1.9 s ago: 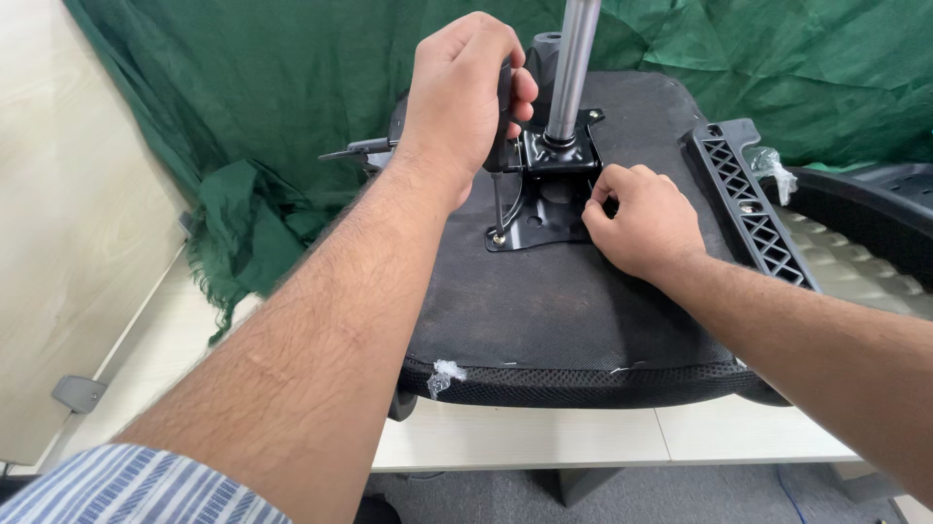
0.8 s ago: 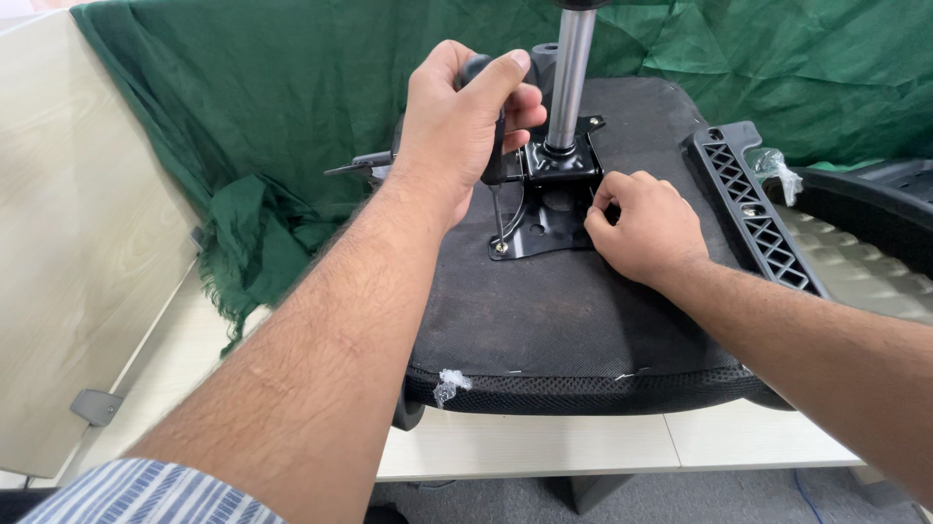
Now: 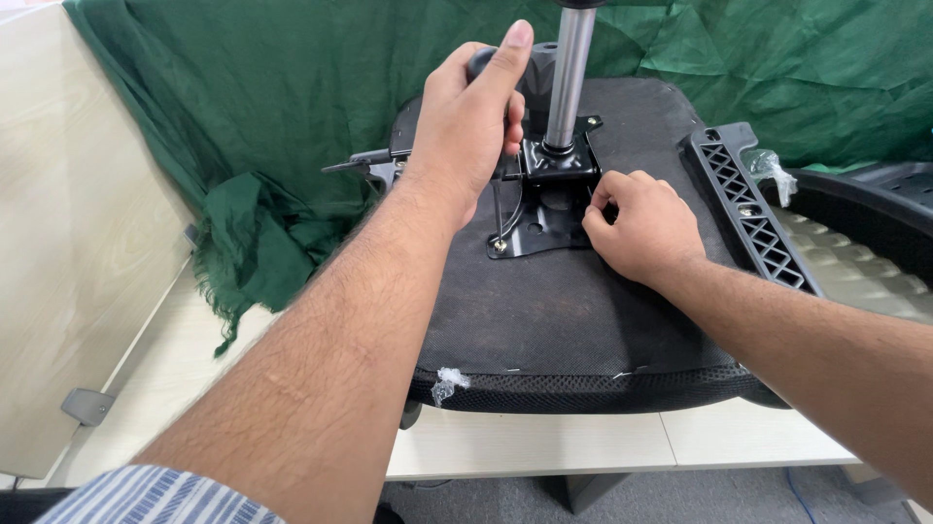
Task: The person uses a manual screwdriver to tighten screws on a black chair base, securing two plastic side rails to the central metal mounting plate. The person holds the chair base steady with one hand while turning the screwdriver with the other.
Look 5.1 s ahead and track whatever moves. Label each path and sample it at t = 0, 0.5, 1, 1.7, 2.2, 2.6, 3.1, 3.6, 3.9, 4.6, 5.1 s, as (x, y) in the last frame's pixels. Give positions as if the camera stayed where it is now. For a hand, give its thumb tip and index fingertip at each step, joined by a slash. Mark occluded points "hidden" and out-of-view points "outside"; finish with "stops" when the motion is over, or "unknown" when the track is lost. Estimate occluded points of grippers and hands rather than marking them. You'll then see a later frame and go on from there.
black-handled screwdriver: (496, 146) (483, 117) (496, 125) (500, 122) (492, 130) (488, 131) (495, 131) (490, 120) (506, 134) (508, 124) (493, 129)
left hand: (521, 36)/(514, 89) (532, 53)/(503, 83) (528, 49)/(500, 81) (538, 62)/(498, 90) (487, 40)/(505, 83) (482, 35)/(502, 80) (499, 38)/(509, 82) (531, 31)/(520, 70) (538, 60)/(519, 67) (554, 94)/(509, 86) (517, 48)/(512, 73)

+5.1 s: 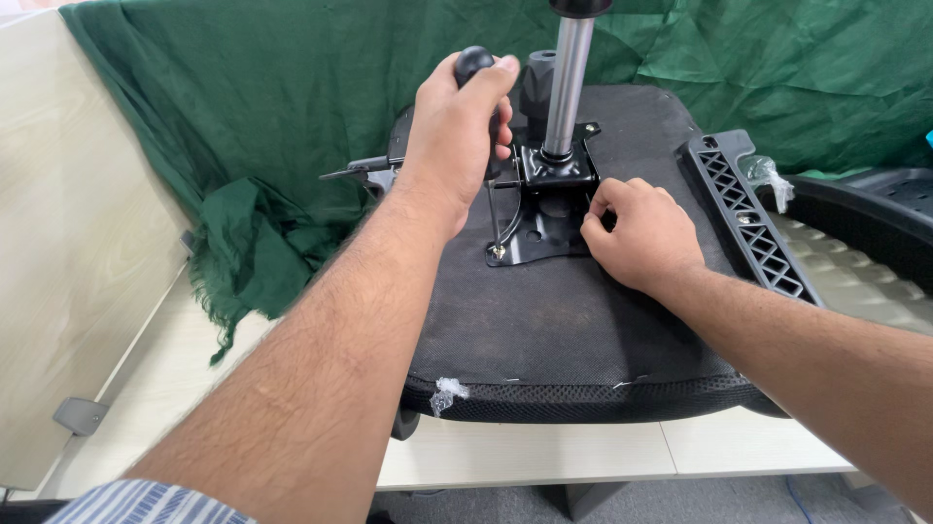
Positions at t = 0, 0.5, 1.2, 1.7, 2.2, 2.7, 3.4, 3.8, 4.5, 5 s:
black-handled screwdriver: (490, 138) (477, 116) (468, 104) (491, 112) (507, 119) (507, 137) (488, 129) (491, 119) stops
left hand: (514, 60)/(509, 84) (533, 82)/(495, 90) (519, 67)/(488, 94) (543, 103)/(511, 107) (538, 121)/(523, 111) (534, 82)/(529, 107) (518, 75)/(508, 102) (530, 86)/(489, 101) (537, 110)/(500, 104) (521, 112)/(524, 104)

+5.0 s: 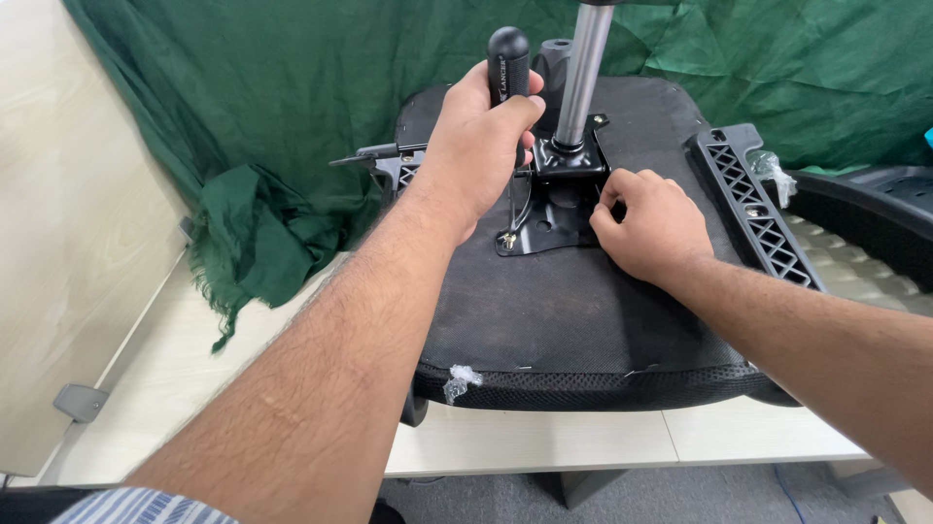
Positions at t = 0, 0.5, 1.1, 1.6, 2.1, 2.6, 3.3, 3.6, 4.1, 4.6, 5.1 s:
black-handled screwdriver: (509, 102) (499, 108) (503, 107) (511, 113) (513, 107) (522, 103) (511, 120) (491, 116) (492, 108) (514, 219) (510, 214)
left hand: (537, 100)/(539, 92) (526, 103)/(526, 97) (522, 97)/(530, 95) (527, 93)/(535, 100) (531, 93)/(536, 103) (541, 110)/(548, 90) (571, 112)/(533, 116) (541, 102)/(524, 121) (527, 115)/(513, 108) (524, 257)/(478, 216) (511, 250)/(496, 240)

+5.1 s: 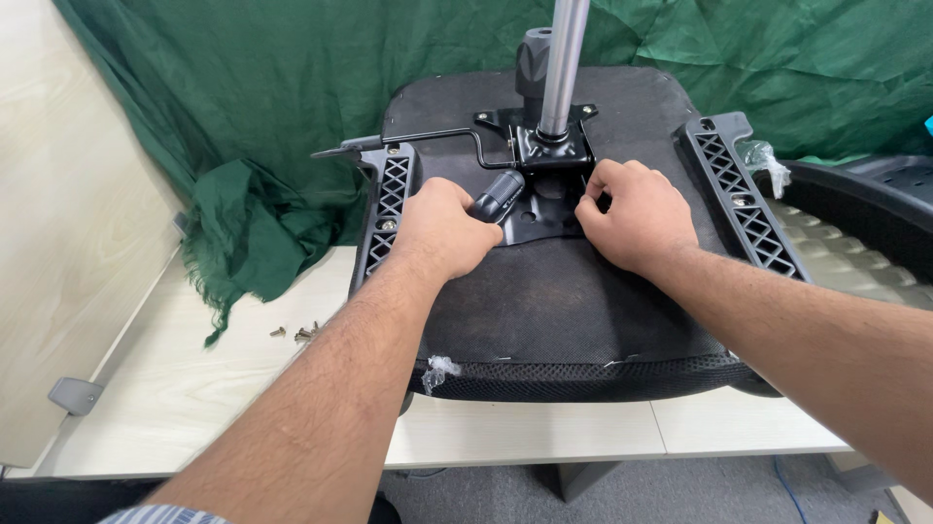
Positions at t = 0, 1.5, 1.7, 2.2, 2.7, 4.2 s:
black-handled screwdriver: (493, 202) (625, 162) (618, 166) (662, 153) (652, 152) (401, 70)
left hand: (493, 238)/(480, 228) (643, 128)/(638, 123) (662, 143)/(671, 146) (683, 137)/(668, 127) (668, 144)/(671, 126) (374, 197)/(359, 186)
right hand: (587, 203)/(596, 201) (670, 158)/(659, 164) (662, 193)/(653, 191) (697, 256)/(699, 251) (705, 249)/(711, 240) (398, 56)/(413, 4)

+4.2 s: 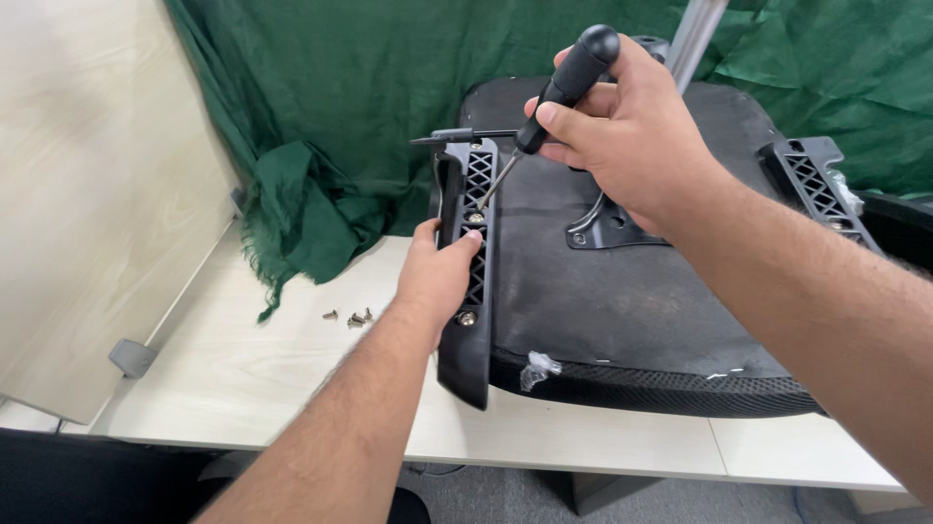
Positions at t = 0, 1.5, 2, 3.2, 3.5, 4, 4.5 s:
black-handled screwdriver: (542, 122) (425, 159) (424, 157) (417, 158) (412, 155) (423, 151) (423, 154)
left hand: (475, 235)/(449, 222) (446, 248)/(438, 254) (437, 263)/(429, 248) (446, 254)/(435, 260) (444, 253)/(431, 260) (446, 255)/(442, 253) (442, 259)/(434, 266)
right hand: (547, 110)/(561, 63) (405, 168)/(427, 115) (399, 166)/(429, 116) (394, 164)/(416, 109) (398, 164)/(415, 109) (417, 155)/(426, 107) (418, 166)/(423, 112)

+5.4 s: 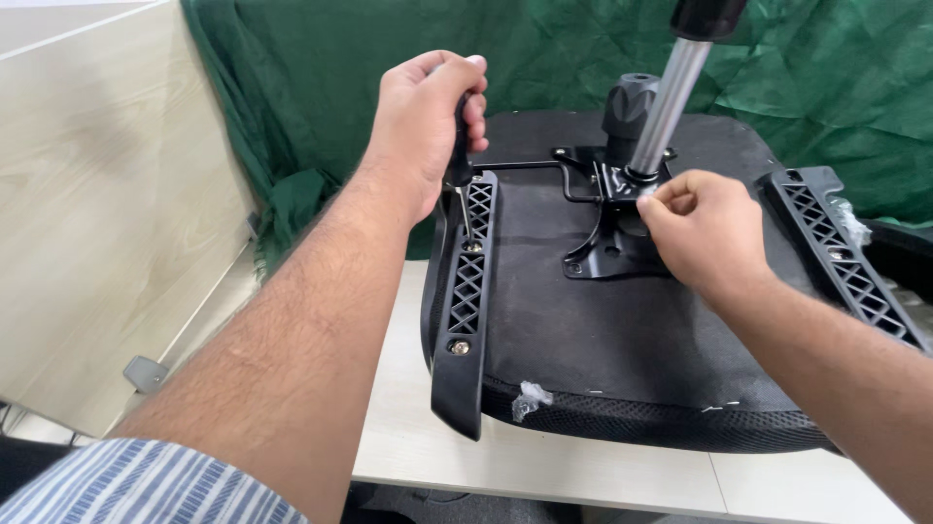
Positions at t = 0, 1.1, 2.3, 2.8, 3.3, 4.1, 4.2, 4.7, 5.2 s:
left hand: (481, 59)/(479, 87) (461, 55)/(459, 83) (477, 67)/(476, 100) (485, 65)/(476, 115) (479, 50)/(488, 83) (483, 61)/(483, 100) (476, 60)/(475, 101) (475, 39)/(466, 102) (494, 63)/(483, 109)
right hand: (634, 203)/(645, 206) (604, 252)/(631, 219) (604, 254)/(626, 230) (607, 254)/(626, 233) (608, 254)/(627, 234) (608, 251)/(627, 230) stops

